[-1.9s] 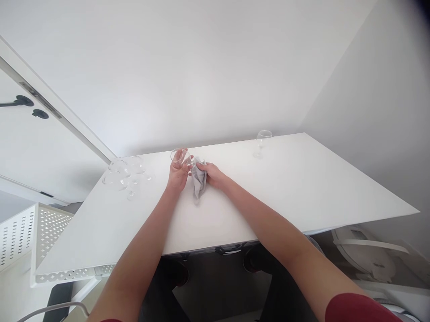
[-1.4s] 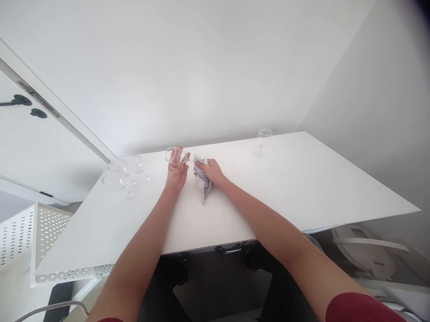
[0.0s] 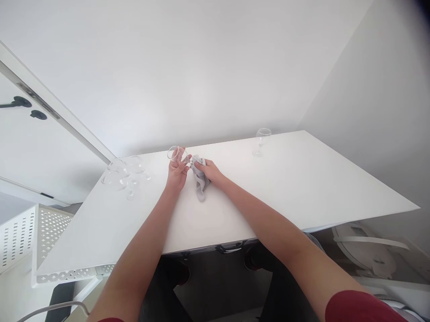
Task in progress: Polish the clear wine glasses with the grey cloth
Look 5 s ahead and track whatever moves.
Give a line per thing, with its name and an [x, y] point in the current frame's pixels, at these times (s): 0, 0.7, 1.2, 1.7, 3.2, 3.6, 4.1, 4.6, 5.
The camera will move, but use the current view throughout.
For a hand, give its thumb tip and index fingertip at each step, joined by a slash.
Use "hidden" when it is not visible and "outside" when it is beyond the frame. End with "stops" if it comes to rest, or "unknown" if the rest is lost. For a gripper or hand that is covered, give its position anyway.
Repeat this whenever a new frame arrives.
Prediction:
grey cloth: [200, 178] [194, 178] [203, 180] [205, 181] [205, 200] [229, 190] [232, 183] stops
clear wine glass: [179, 157] [175, 157] [179, 157] [180, 158] [194, 159] [239, 147] [249, 143] stops
left hand: [185, 162]/[180, 147] [175, 162]/[174, 147] [180, 163]/[178, 148] [181, 164]/[180, 148] [193, 161]/[185, 150] [188, 159]/[189, 156] [185, 158]/[189, 162] stops
right hand: [193, 163]/[194, 167] [193, 160]/[192, 169] [192, 162]/[194, 169] [194, 163]/[197, 169] [200, 183]/[196, 176] [230, 172]/[233, 161] [238, 165]/[241, 159] stops

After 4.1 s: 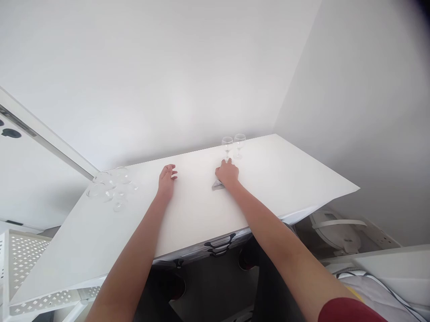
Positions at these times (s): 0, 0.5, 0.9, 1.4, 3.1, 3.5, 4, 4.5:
grey cloth: [217, 185] [218, 184] [218, 184] [218, 184] [189, 180] [187, 189] [189, 180] [181, 179]
clear wine glass: [124, 178] [124, 178] [124, 178] [124, 178] [176, 159] [169, 163] [166, 166] [165, 167]
left hand: [171, 166]/[175, 168] [170, 166]/[174, 168] [168, 165]/[174, 168] [167, 165]/[174, 169] [166, 163]/[171, 162] [166, 162]/[172, 159] [160, 162]/[165, 163] [160, 163]/[167, 163]
right hand: [221, 168]/[224, 163] [222, 167]/[225, 162] [222, 167]/[225, 164] [222, 167]/[225, 163] [184, 159]/[188, 163] [176, 170]/[179, 172] [190, 170]/[195, 162] [180, 167]/[177, 172]

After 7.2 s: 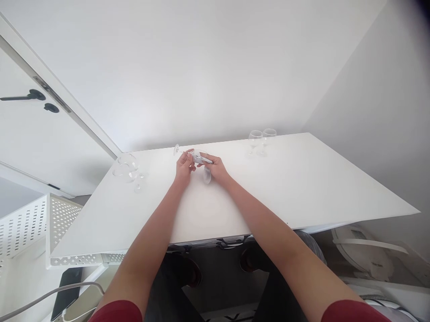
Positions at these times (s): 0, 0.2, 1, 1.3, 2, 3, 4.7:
grey cloth: [205, 166] [207, 168] [208, 162] [206, 165] [221, 157] [208, 162] [217, 159]
clear wine glass: [189, 155] [190, 155] [194, 156] [191, 157] [209, 158] [183, 153] [176, 152]
left hand: [192, 154]/[195, 151] [194, 156]/[194, 153] [199, 159]/[198, 151] [192, 155]/[193, 152] [200, 166]/[202, 159] [193, 155]/[190, 158] [183, 153]/[183, 153]
right hand: [201, 162]/[199, 154] [202, 160]/[199, 160] [207, 158]/[204, 156] [205, 163]/[201, 159] [221, 150]/[220, 150] [209, 155]/[214, 159] [229, 148]/[226, 152]

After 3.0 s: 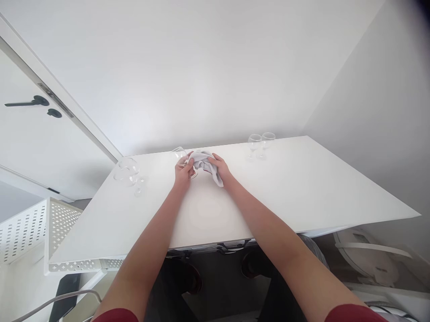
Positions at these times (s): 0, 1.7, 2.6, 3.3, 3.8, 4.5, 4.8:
grey cloth: [208, 165] [216, 162] [207, 163] [206, 157] [219, 150] [204, 163] [197, 166]
clear wine glass: [183, 157] [176, 156] [202, 159] [200, 157] [203, 163] [199, 156] [194, 156]
left hand: [193, 159]/[190, 161] [183, 156]/[183, 157] [203, 163]/[203, 166] [198, 160]/[202, 169] [204, 170]/[201, 178] [199, 161]/[199, 167] [198, 161]/[196, 157]
right hand: [209, 158]/[213, 162] [228, 151]/[226, 155] [213, 152]/[206, 157] [205, 157]/[203, 148] [201, 164]/[196, 164] [207, 157]/[201, 154] [196, 167]/[193, 165]

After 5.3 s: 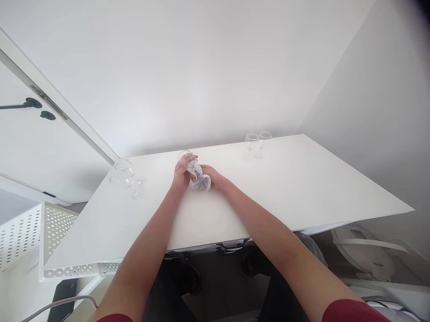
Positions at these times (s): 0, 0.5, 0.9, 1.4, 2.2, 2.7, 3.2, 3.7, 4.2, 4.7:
grey cloth: [199, 176] [200, 178] [199, 179] [197, 177] [196, 175] [203, 168] [207, 169] stops
clear wine glass: [187, 161] [186, 161] [185, 160] [187, 160] [187, 159] [185, 159] [194, 162] [196, 164] [194, 163] [190, 160]
left hand: [187, 159]/[194, 155] [184, 159]/[192, 155] [184, 160]/[192, 155] [188, 160]/[193, 155] [189, 159]/[189, 153] [190, 163]/[179, 151] [204, 170]/[194, 153] [205, 171]/[198, 156] [204, 170]/[196, 156] [198, 166]/[191, 157]
right hand: [194, 170]/[197, 175] [191, 173]/[195, 176] [191, 173]/[195, 178] [191, 172]/[197, 174] [192, 168]/[196, 172] [209, 154]/[201, 159] [206, 157]/[207, 163] [207, 160]/[209, 163] [205, 159]/[206, 162] [206, 154]/[204, 161]

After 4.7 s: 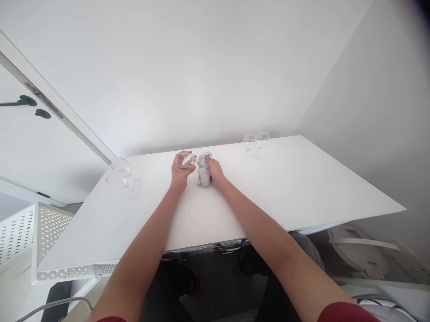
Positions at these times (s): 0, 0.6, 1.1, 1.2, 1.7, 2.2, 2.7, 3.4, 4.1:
grey cloth: [204, 170] [204, 173] [202, 173] [202, 173] [202, 173] [203, 175] [202, 180] [202, 177] [194, 180]
left hand: [197, 166]/[190, 157] [197, 166]/[191, 157] [195, 164]/[190, 156] [195, 164]/[190, 156] [195, 164]/[190, 155] [194, 166]/[191, 155] [193, 166]/[191, 154] [184, 160]/[186, 151] [184, 158]/[192, 154]
right hand: [205, 155]/[203, 162] [203, 157]/[204, 165] [202, 158]/[200, 161] [203, 158]/[200, 161] [202, 158]/[199, 161] [199, 159]/[197, 162] [196, 160]/[196, 170] [200, 160]/[201, 168] [191, 165]/[192, 170]

